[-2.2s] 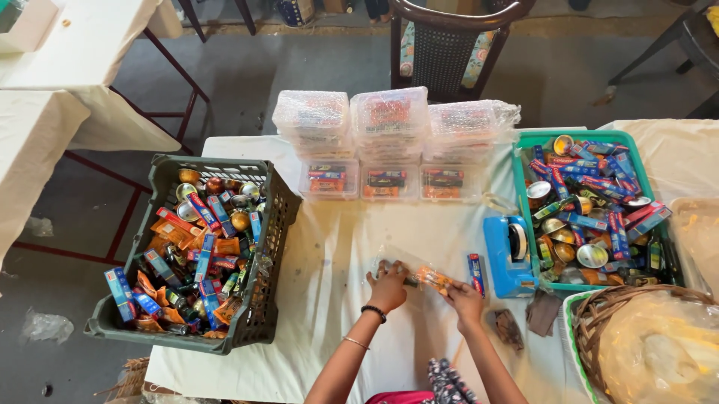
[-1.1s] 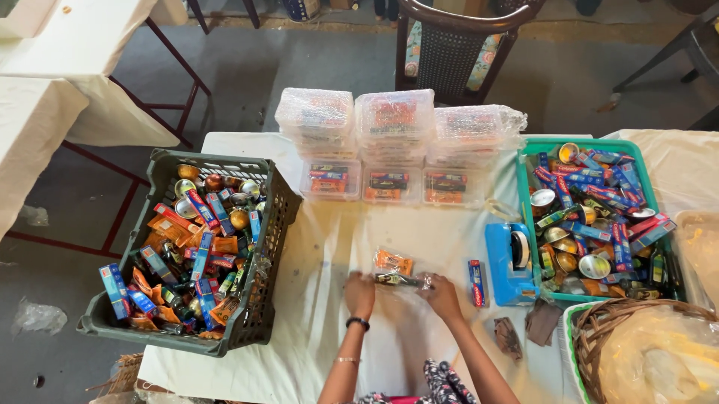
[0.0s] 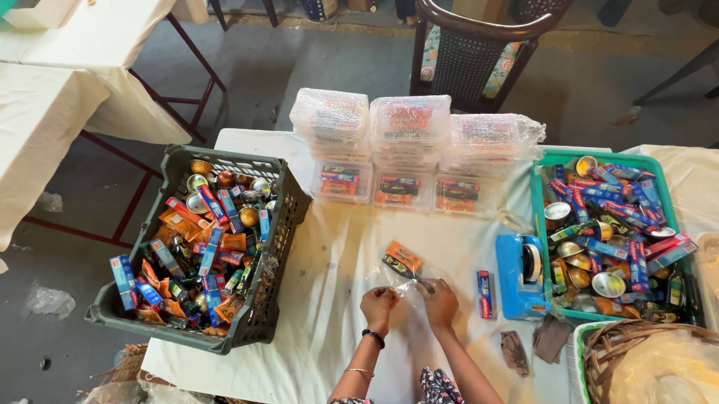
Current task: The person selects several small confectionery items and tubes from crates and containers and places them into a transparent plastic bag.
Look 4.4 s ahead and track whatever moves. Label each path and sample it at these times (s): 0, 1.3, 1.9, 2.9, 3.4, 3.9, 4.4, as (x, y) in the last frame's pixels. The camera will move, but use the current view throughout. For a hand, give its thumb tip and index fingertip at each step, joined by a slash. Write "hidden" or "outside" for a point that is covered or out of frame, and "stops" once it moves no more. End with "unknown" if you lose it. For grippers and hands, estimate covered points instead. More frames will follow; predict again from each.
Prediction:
small blue and red toothpaste box: (484, 294) (450, 298) (433, 314) (389, 278) (385, 278) (387, 280) (391, 285)
left hand: (390, 287)/(393, 290) (397, 299)/(392, 301) (402, 303)/(404, 305) (403, 302)/(405, 304) (398, 305)/(401, 306) (391, 306)/(396, 313) (396, 310)/(399, 312)
right hand: (414, 283)/(424, 280) (459, 313)/(470, 293) (449, 317)/(441, 308) (414, 300)/(414, 299) (411, 306)/(415, 303) (410, 317)/(412, 309) (401, 304)/(410, 295)

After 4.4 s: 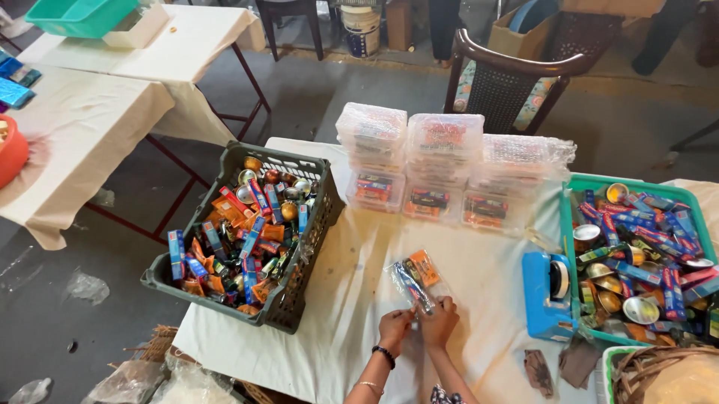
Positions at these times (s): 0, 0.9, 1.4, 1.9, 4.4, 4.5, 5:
clear plastic bag with orange packet and dark bottle: (415, 278) (414, 275) (410, 268) (410, 268) (413, 275) (415, 274) (401, 264)
clear hinged plastic box: hidden hidden hidden hidden hidden (344, 313) (398, 314)
left hand: (412, 310)/(415, 313) (411, 307)/(412, 312) (404, 309)/(406, 313) (379, 348)/(382, 349) unknown
right hand: (418, 303)/(427, 295) (419, 304)/(417, 297) (434, 317)/(429, 304) (430, 318)/(422, 306) (435, 264)/(435, 262) (434, 264)/(433, 263) (405, 246)/(404, 244)

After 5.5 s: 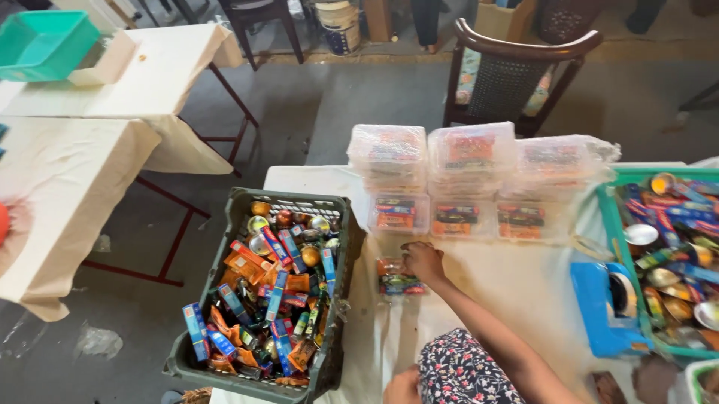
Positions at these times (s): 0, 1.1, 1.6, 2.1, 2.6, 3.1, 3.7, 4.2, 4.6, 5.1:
clear hinged plastic box: (407, 350) (499, 319) (496, 310) (453, 279) (486, 289) (486, 304) (482, 291) (495, 293) (499, 293) (502, 293)
small brown wiping cloth: (608, 388) (608, 388) (617, 401) (578, 377) (539, 313) (519, 294) (506, 290) (498, 302) (482, 311) (481, 323)
left hand: (431, 386)/(427, 371) (502, 366)/(480, 315) (468, 312)/(460, 291) (442, 304)/(415, 295) (496, 325)/(478, 318) (472, 331)/(464, 317) (489, 352)/(457, 299) (496, 353)/(465, 291) (496, 352)/(466, 291) (495, 347)/(463, 292)
right hand: (410, 258)/(405, 252) (506, 336)/(503, 329) (572, 379)/(569, 357) (575, 370)/(578, 360) (532, 307)/(532, 300) (512, 298)/(509, 292) (502, 294)/(497, 285) (492, 306)/(485, 298) (481, 319)/(473, 311) (475, 320)/(471, 317)

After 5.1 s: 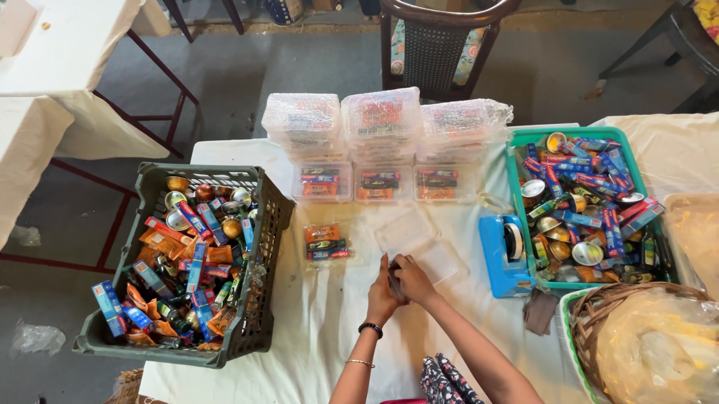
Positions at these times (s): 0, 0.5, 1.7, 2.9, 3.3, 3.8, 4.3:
small brown wiping cloth: (395, 278) (397, 280) (397, 289) hidden hidden hidden (401, 296)
left hand: (413, 300)/(384, 253) (415, 302)/(384, 253) (402, 301)/(389, 258) (406, 312)/(395, 264) (403, 312)/(393, 265) (405, 312)/(392, 264) (404, 302)/(393, 262)
right hand: (398, 278)/(395, 276) (395, 281)/(393, 278) (403, 295)/(404, 295) (445, 282)/(448, 283) (440, 269)/(440, 268) (443, 281)/(442, 280) (405, 296)/(400, 296)

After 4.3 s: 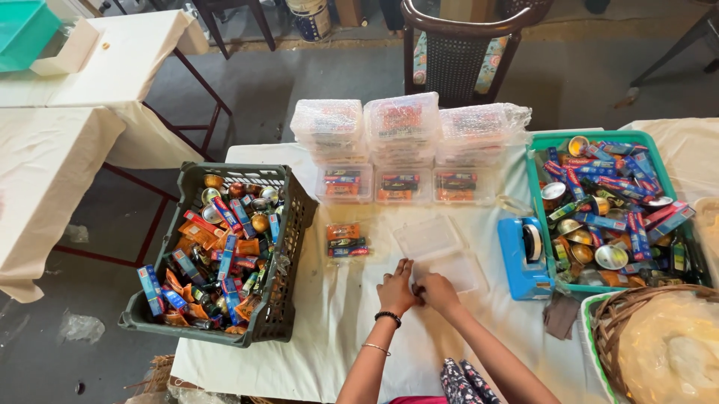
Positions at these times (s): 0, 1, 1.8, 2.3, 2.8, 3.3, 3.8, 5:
small brown wiping cloth: (418, 292) (413, 269) (451, 253) (415, 278) (453, 272) (448, 238) (439, 224) (408, 250)
right hand: (422, 293)/(417, 293) (416, 278)/(410, 270) (453, 257)/(455, 261) (419, 287)/(416, 283) (460, 278)/(452, 272) (454, 243)/(451, 241) (441, 225)/(438, 225) (408, 250)/(408, 247)

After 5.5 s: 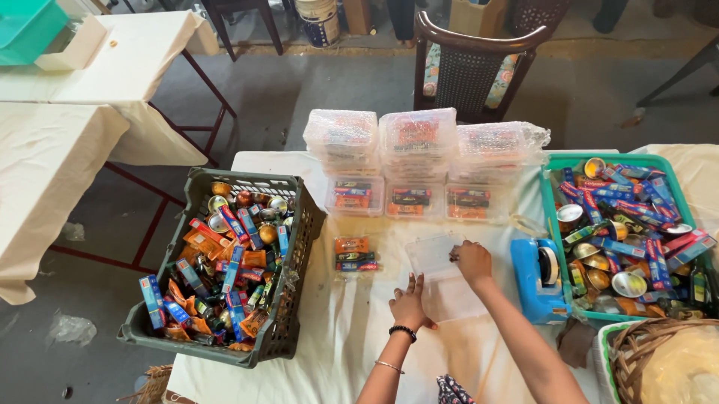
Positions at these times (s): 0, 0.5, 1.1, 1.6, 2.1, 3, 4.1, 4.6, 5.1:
small brown wiping cloth: (455, 254) (417, 256) (451, 256) (415, 265) (411, 248) (428, 263) (428, 260) (444, 255) (493, 257)
left hand: (434, 331)/(420, 273) (432, 331)/(419, 273) (435, 330)/(418, 272) (434, 331)/(418, 271) (435, 330)/(419, 271) (436, 332)/(419, 273) (438, 328)/(419, 271) (442, 325)/(418, 271) (453, 323)/(423, 283)
right hand: (458, 256)/(461, 252) (417, 256)/(418, 254) (447, 255)/(450, 262) (420, 266)/(416, 266) (413, 250)/(412, 248) (428, 258)/(432, 265) (431, 259)/(430, 263) (440, 255)/(439, 257) (493, 255)/(491, 248)

